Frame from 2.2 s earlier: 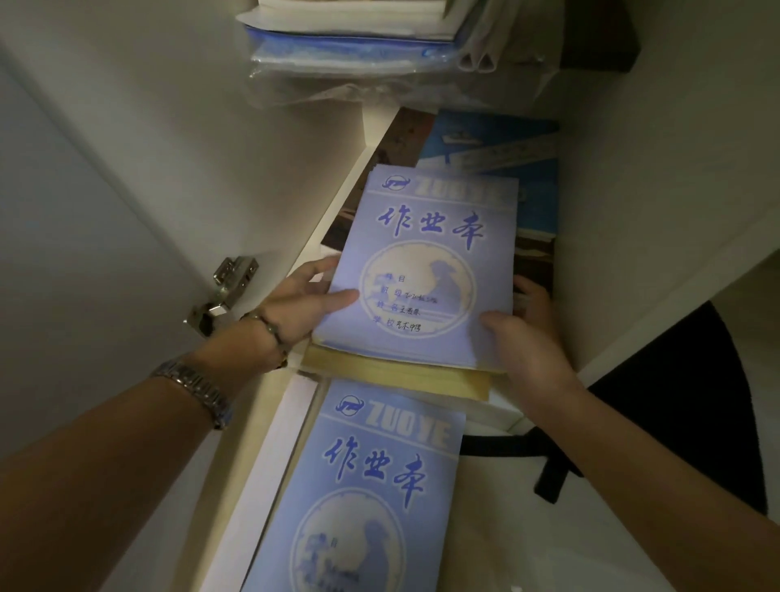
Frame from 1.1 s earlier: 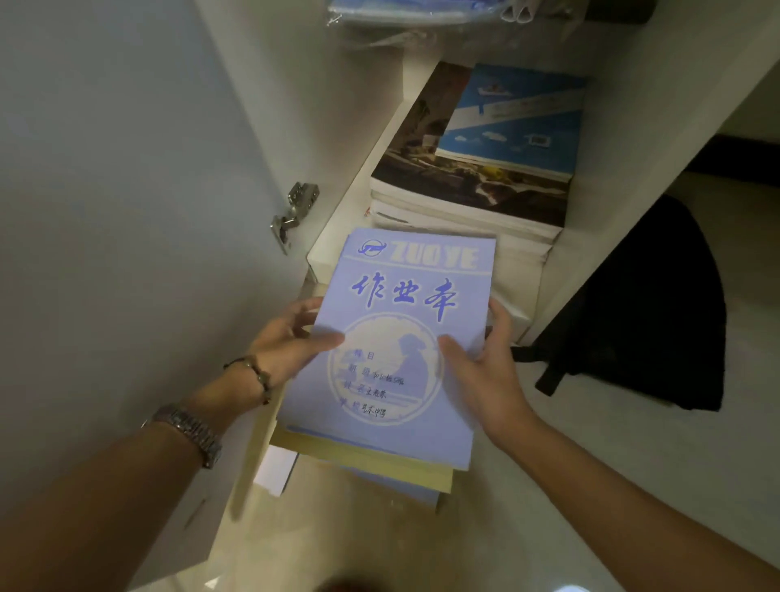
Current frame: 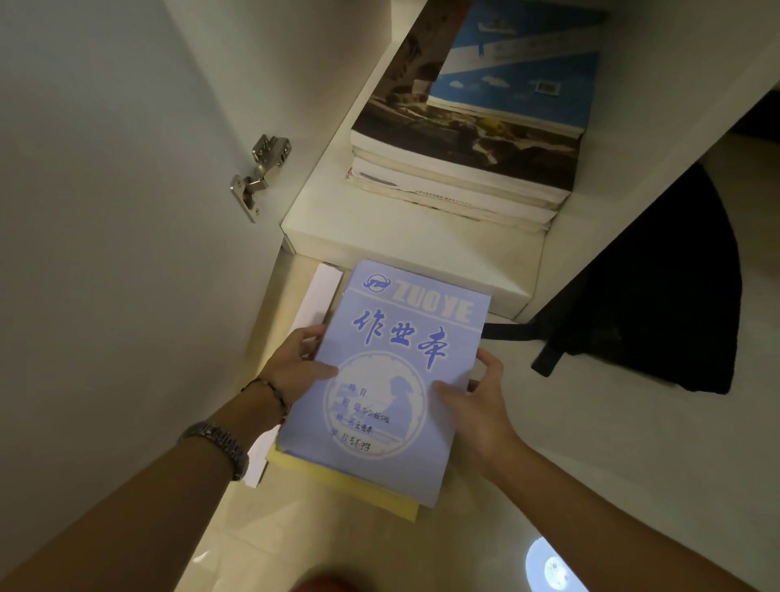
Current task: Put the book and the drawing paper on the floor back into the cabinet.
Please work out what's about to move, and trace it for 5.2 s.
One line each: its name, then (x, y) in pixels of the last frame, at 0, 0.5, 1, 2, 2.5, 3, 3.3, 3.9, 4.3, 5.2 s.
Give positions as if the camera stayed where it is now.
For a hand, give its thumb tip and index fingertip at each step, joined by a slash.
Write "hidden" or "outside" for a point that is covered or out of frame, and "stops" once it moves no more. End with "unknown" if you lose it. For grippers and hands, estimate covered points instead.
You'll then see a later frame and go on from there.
blue handwriting book: (519, 59) (519, 59) (519, 59) (519, 59) (519, 59) (519, 59) (519, 59) (527, 58) (527, 57) (450, 131)
left hand: (339, 376)/(331, 334) (335, 358)/(332, 327) (344, 350)/(336, 321) (338, 328)/(325, 296) (365, 203)/(369, 185) (436, 122)/(432, 99) (456, 121)/(451, 87) (472, 77)/(445, 69) (452, 83)/(445, 72) (360, 182)/(348, 156)
right hand: (437, 384)/(468, 348) (445, 362)/(474, 335) (455, 377)/(468, 342) (462, 353)/(475, 337) (472, 232)/(480, 205) (492, 191)/(502, 160) (504, 184)/(517, 148) (508, 187)/(519, 153) (503, 193)/(511, 160) (503, 213)/(514, 187)

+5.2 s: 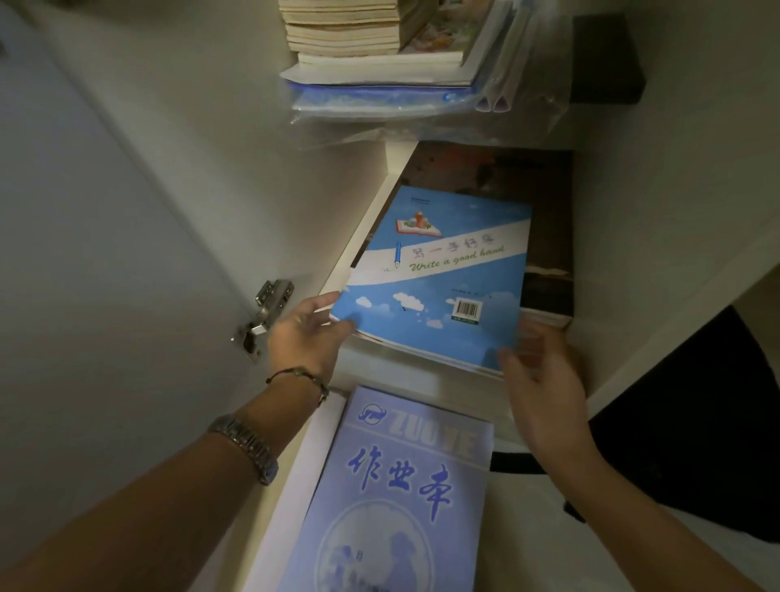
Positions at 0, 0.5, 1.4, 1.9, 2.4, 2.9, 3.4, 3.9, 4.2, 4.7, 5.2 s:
blue handwriting book: (441, 271) (441, 277) (431, 333) (431, 382) (456, 552) outside outside outside (528, 583) (537, 549) (537, 549)
left hand: (358, 321)/(346, 298) (354, 325)/(344, 295) (355, 346)/(346, 310) (354, 396)/(335, 347) outside/(345, 533) outside/(503, 586) outside/(498, 557) outside/(518, 578) outside/(516, 580) (432, 482)/(438, 471) (372, 305)/(372, 290)
right hand: (503, 347)/(511, 320) (497, 354)/(504, 315) (483, 356)/(505, 312) (491, 391)/(513, 352) outside/(592, 538) outside outside outside outside (617, 532)/(608, 493) (477, 382)/(471, 363)

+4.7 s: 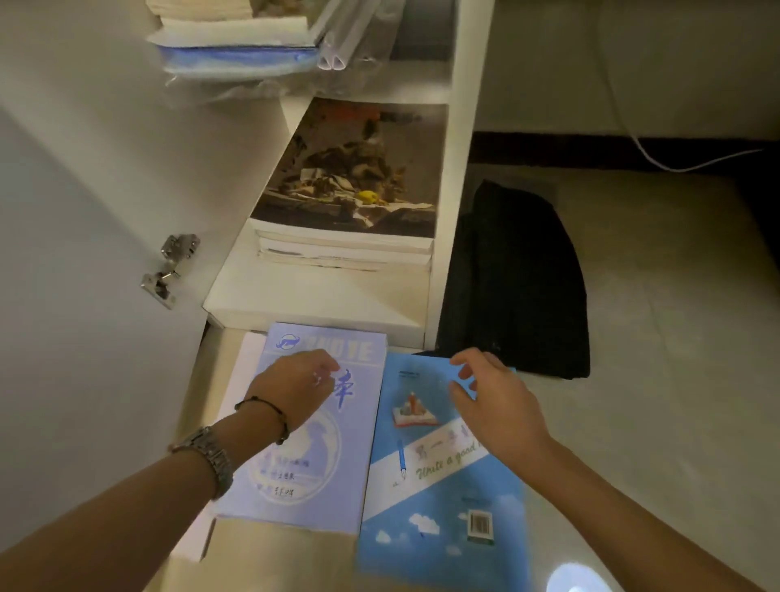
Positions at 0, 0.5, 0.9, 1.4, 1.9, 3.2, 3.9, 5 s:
brown still-life art book: (360, 165) (360, 165) (360, 165) (349, 168) (350, 168) (316, 200) (312, 256) (314, 284)
left hand: (329, 372)/(336, 366) (268, 245)/(268, 233) (279, 228)/(257, 210) (283, 218)/(255, 197) (272, 208)/(260, 196) (224, 258)/(206, 240) (216, 342)/(191, 324) (230, 333)/(213, 303)
right hand: (452, 375)/(450, 354) (349, 289)/(343, 275) (361, 288)/(350, 277) (361, 280)/(351, 268) (368, 269)/(375, 243) (366, 269)/(398, 235) (378, 347)/(404, 304) (385, 363)/(411, 313)

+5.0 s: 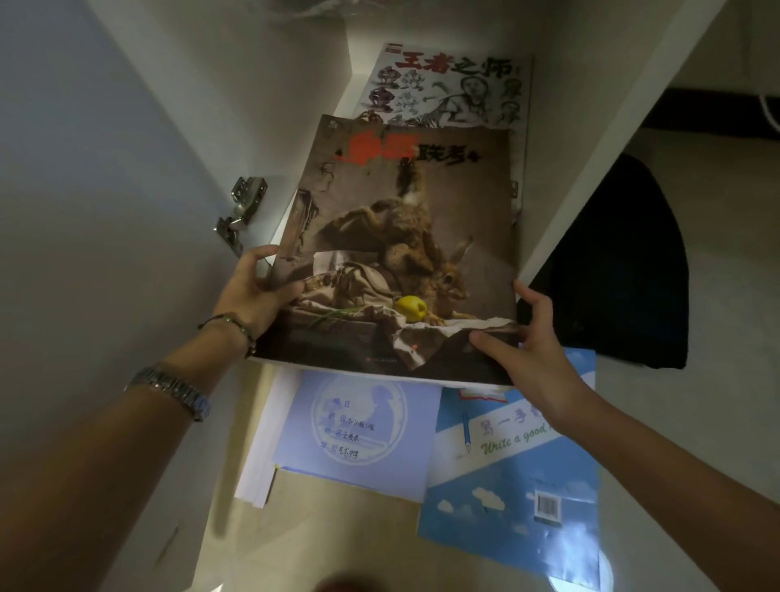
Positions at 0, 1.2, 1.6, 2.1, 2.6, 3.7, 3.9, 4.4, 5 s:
brown still-life art book: (396, 242) (392, 289) (391, 290) (386, 311) (398, 446) outside outside outside outside
left hand: (301, 288)/(285, 254) (325, 286)/(300, 251) (330, 284)/(303, 245) (316, 294)/(286, 252) (297, 414)/(245, 372) (610, 467)/(581, 406) (694, 445)/(665, 388) (761, 455)/(730, 388) (741, 436)/(719, 397)
right hand: (473, 336)/(504, 283) (460, 340)/(493, 281) (448, 311)/(503, 258) (454, 302)/(499, 240) (470, 397)/(504, 311) outside outside outside outside

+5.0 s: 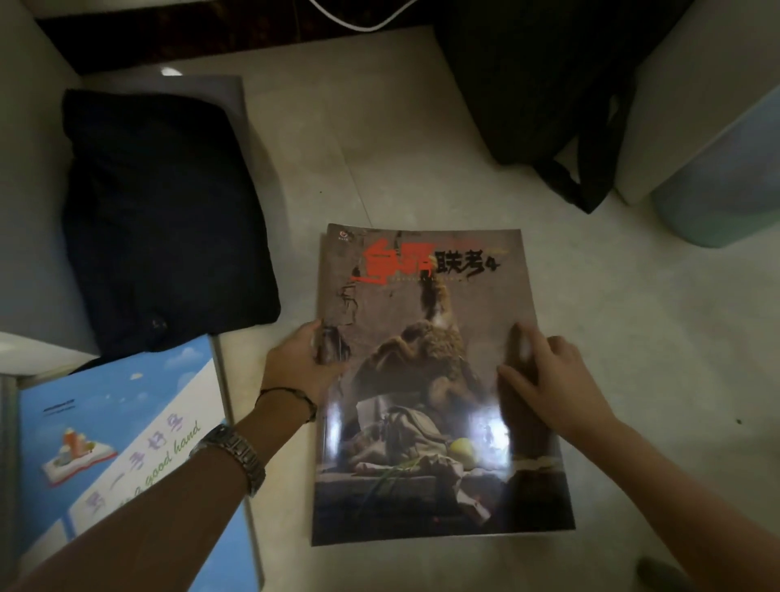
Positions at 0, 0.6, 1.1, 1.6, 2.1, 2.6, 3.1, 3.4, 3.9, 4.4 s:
brown still-life art book: (435, 372) (374, 382) (374, 382) hidden hidden hidden hidden hidden hidden hidden
left hand: (346, 353)/(330, 321) (69, 366)/(89, 343) outside outside outside outside outside outside outside outside
right hand: (505, 367)/(520, 326) (344, 323)/(350, 306) outside outside outside outside outside outside outside outside

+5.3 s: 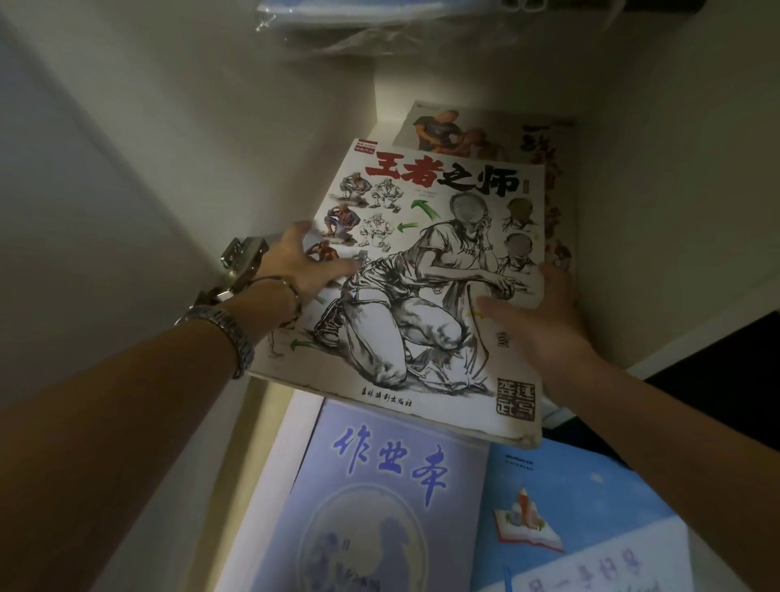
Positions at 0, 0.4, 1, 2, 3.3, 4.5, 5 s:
white figure-sketch book: (414, 281) (416, 298) (418, 296) (412, 456) outside outside outside
left hand: (363, 255)/(316, 220) (343, 285)/(310, 243) (356, 282)/(317, 243) (301, 413)/(268, 330) outside outside outside
right hand: (476, 295)/(528, 260) (485, 312)/(538, 267) (476, 311)/(544, 248) (484, 419)/(533, 320) outside outside outside

